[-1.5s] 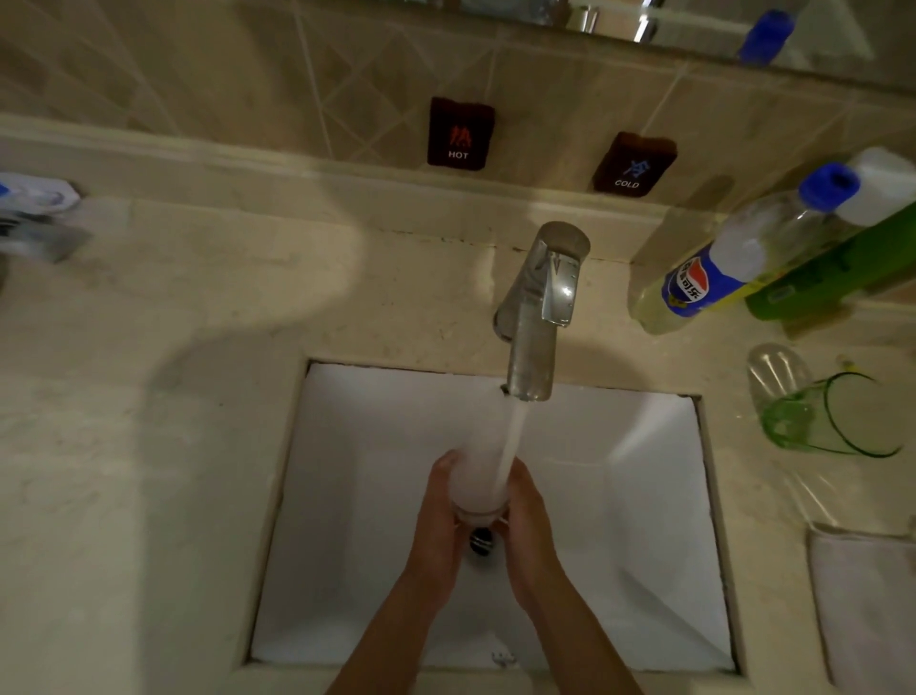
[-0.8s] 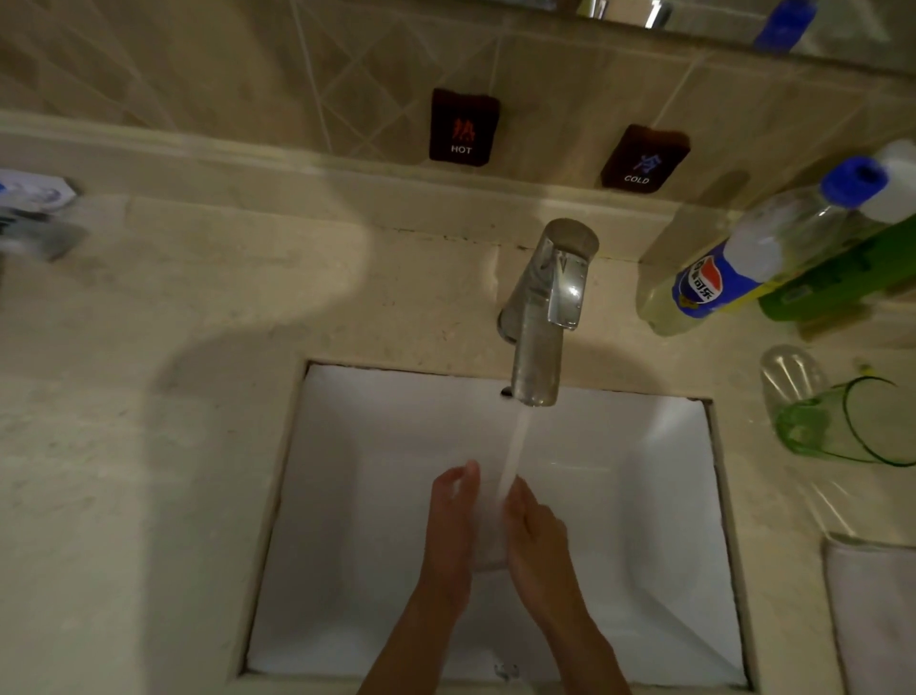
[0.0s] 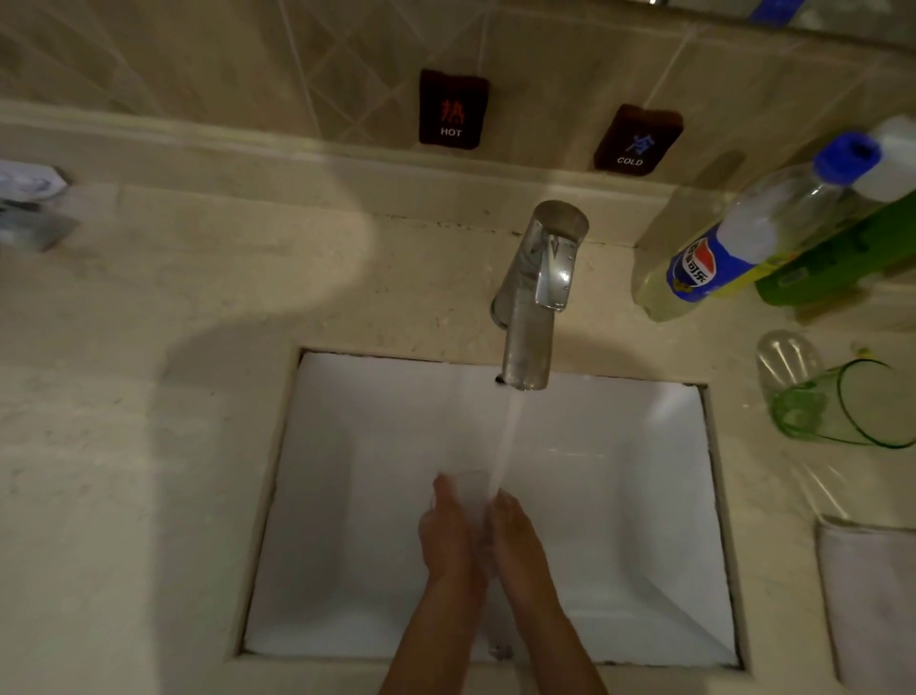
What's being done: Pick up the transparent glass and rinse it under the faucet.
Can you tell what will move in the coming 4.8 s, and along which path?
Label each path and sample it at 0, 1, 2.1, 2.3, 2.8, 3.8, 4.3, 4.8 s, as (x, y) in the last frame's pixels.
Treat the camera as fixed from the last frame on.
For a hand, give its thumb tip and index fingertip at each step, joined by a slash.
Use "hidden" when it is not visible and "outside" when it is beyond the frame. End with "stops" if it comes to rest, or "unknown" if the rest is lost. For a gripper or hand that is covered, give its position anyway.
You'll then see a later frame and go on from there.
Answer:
transparent drinking glass: (474, 513) (483, 494) (481, 523) (478, 502) (486, 530) (488, 537) (494, 526) (489, 517)
left hand: (447, 471)/(474, 499) (497, 480)/(495, 491) (490, 491)/(506, 499) (478, 481)/(481, 496) (472, 496)/(492, 501) (450, 481)/(491, 489) (472, 478)/(509, 486) (462, 469)/(482, 470)
right hand: (493, 501)/(475, 505) (490, 496)/(501, 476) (502, 482)/(487, 485) (478, 505)/(493, 482) (502, 474)/(488, 494) (511, 483)/(480, 498) (518, 500)/(493, 501) (619, 299)/(572, 332)

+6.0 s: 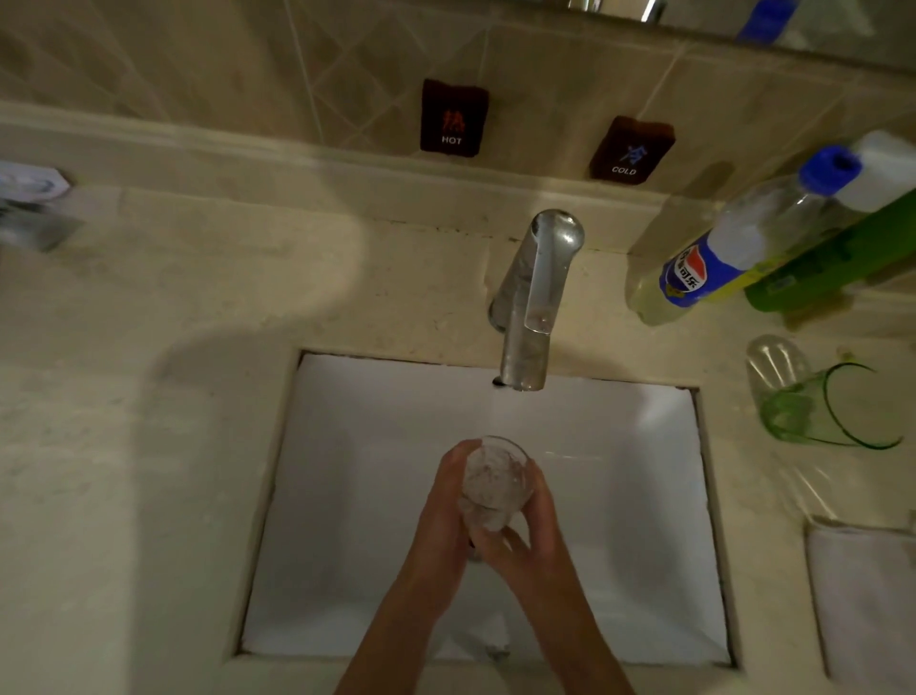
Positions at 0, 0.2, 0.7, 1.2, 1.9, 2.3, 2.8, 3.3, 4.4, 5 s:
transparent drinking glass: (495, 484) (508, 479) (541, 510) (590, 565) (607, 563) (584, 550) (583, 548) (576, 562) (905, 521) outside
left hand: (463, 451)/(493, 450) (426, 463)/(482, 450) (454, 511)/(486, 525) (461, 630)/(447, 658) (466, 625)/(449, 613) (466, 622)/(449, 614) (467, 626)/(448, 623) stops
right hand: (465, 535)/(510, 465) (463, 535)/(525, 448) (506, 564)/(548, 473) (555, 611)/(592, 512) (570, 604)/(599, 497) (547, 571)/(582, 480) (549, 585)/(572, 480) (543, 599)/(560, 494) (897, 548)/outside (895, 449)/outside

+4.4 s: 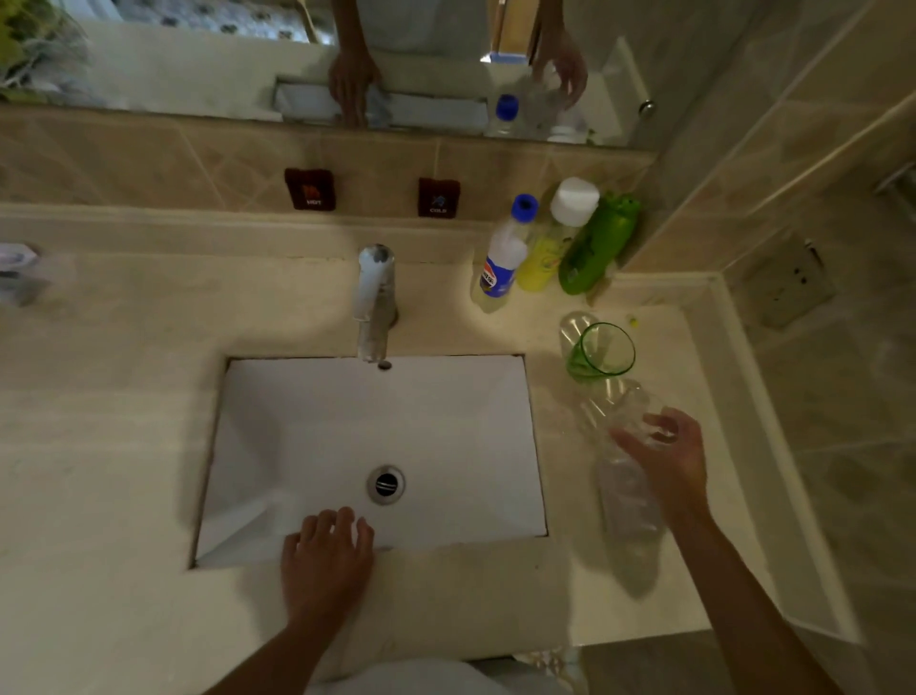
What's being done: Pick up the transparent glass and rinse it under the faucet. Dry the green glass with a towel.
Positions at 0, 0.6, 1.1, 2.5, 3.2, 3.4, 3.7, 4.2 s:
transparent drinking glass: (618, 416) (667, 358) stops
green drinking glass: (601, 353) (601, 353) (601, 353) (553, 425) (411, 494) (404, 506) (388, 512) (378, 514)
small pale towel: (630, 493) (630, 493) (630, 493) (630, 493) (630, 493) (630, 493) (630, 493) (663, 482)
left hand: (361, 534)/(352, 541) (359, 533)/(350, 542) (359, 530)/(350, 537) (357, 529)/(351, 541) (429, 500)/(408, 470) (440, 517)/(403, 472) (415, 508)/(391, 483) (413, 513)/(390, 487)
right hand: (611, 432)/(655, 411) (645, 377)/(690, 356) (639, 385)/(705, 376) (526, 451)/(563, 407) (447, 497)/(433, 470) (468, 530)/(450, 502) (588, 486)/(605, 461) (608, 468)/(611, 455)

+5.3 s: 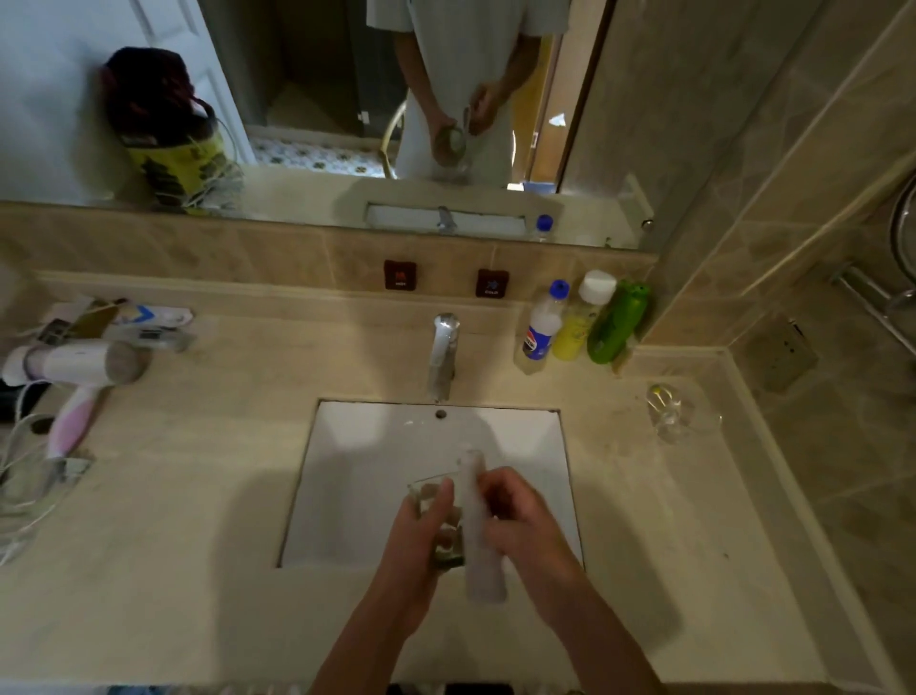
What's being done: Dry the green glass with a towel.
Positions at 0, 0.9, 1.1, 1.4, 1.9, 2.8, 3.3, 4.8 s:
green drinking glass: (438, 522) (388, 481) (378, 469) (365, 458) (387, 457) (386, 457) (374, 461) (387, 463)
small pale towel: (481, 530) (392, 449) (377, 443) (354, 439) (385, 415) (385, 419) (374, 458) (385, 451)
left hand: (457, 487)/(472, 501) (392, 439)/(417, 459) (394, 428)/(406, 437) (375, 419)/(381, 440) (385, 427)/(419, 438) (384, 424)/(420, 430) (372, 428)/(407, 439) (404, 429)/(390, 440)
right hand: (481, 532)/(464, 501) (414, 414)/(397, 419) (402, 408)/(397, 393) (371, 451)/(402, 413) (400, 383)/(397, 394) (402, 400)/(410, 373) (392, 451)/(414, 416) (389, 451)/(416, 413)

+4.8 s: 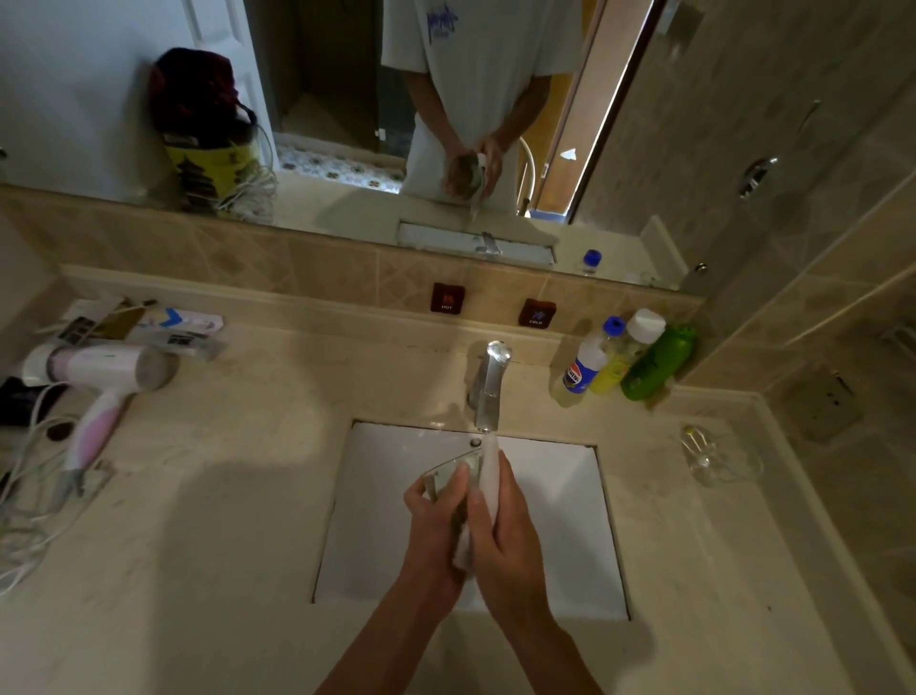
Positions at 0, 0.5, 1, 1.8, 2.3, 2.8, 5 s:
green drinking glass: (452, 499) (479, 496) (464, 496) (474, 493) (492, 503) (475, 523) (459, 511)
small pale towel: (485, 494) (512, 475) (485, 500) (496, 508) (526, 460) (522, 534) (475, 530)
left hand: (480, 466)/(448, 472) (473, 464)/(495, 476) (482, 456)/(470, 471) (494, 462)/(483, 476) (484, 461)/(522, 482) (497, 462)/(516, 498) (446, 469)/(460, 514)
right hand: (471, 490)/(491, 448) (514, 448)/(514, 414) (483, 502)/(508, 452) (492, 507)/(520, 460) (528, 426)/(510, 423) (491, 595)/(485, 507) (428, 560)/(422, 523)

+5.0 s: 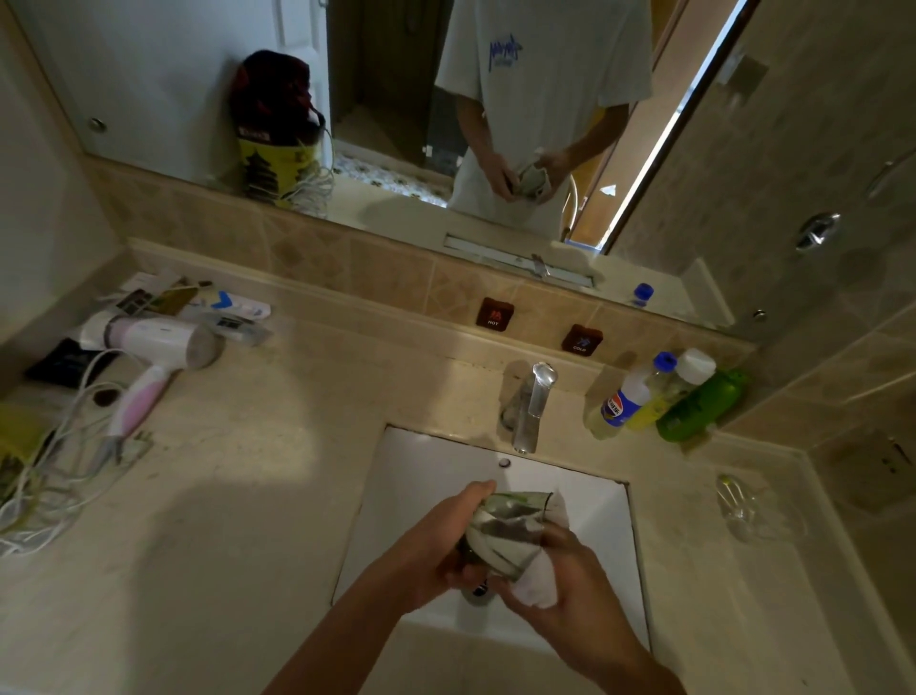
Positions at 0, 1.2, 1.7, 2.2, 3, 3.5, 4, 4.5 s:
green drinking glass: (508, 530) (521, 523) (530, 522) (529, 528) (539, 529) (527, 534) (537, 523) (534, 542)
small pale towel: (532, 552) (555, 536) (559, 555) (557, 551) (577, 551) (545, 570) (570, 557) (576, 569)
left hand: (497, 485)/(510, 534) (507, 471)/(523, 524) (515, 486)/(526, 498) (512, 489)/(517, 509) (524, 497)/(546, 511) (510, 474)/(528, 513) (522, 494)/(534, 486) (520, 540)/(522, 531)
right hand: (480, 578)/(478, 538) (549, 537)/(565, 528) (509, 556)/(512, 528) (515, 578)/(515, 532) (522, 589)/(530, 545) (498, 596)/(506, 530) (520, 562)/(524, 527) (535, 595)/(517, 552)

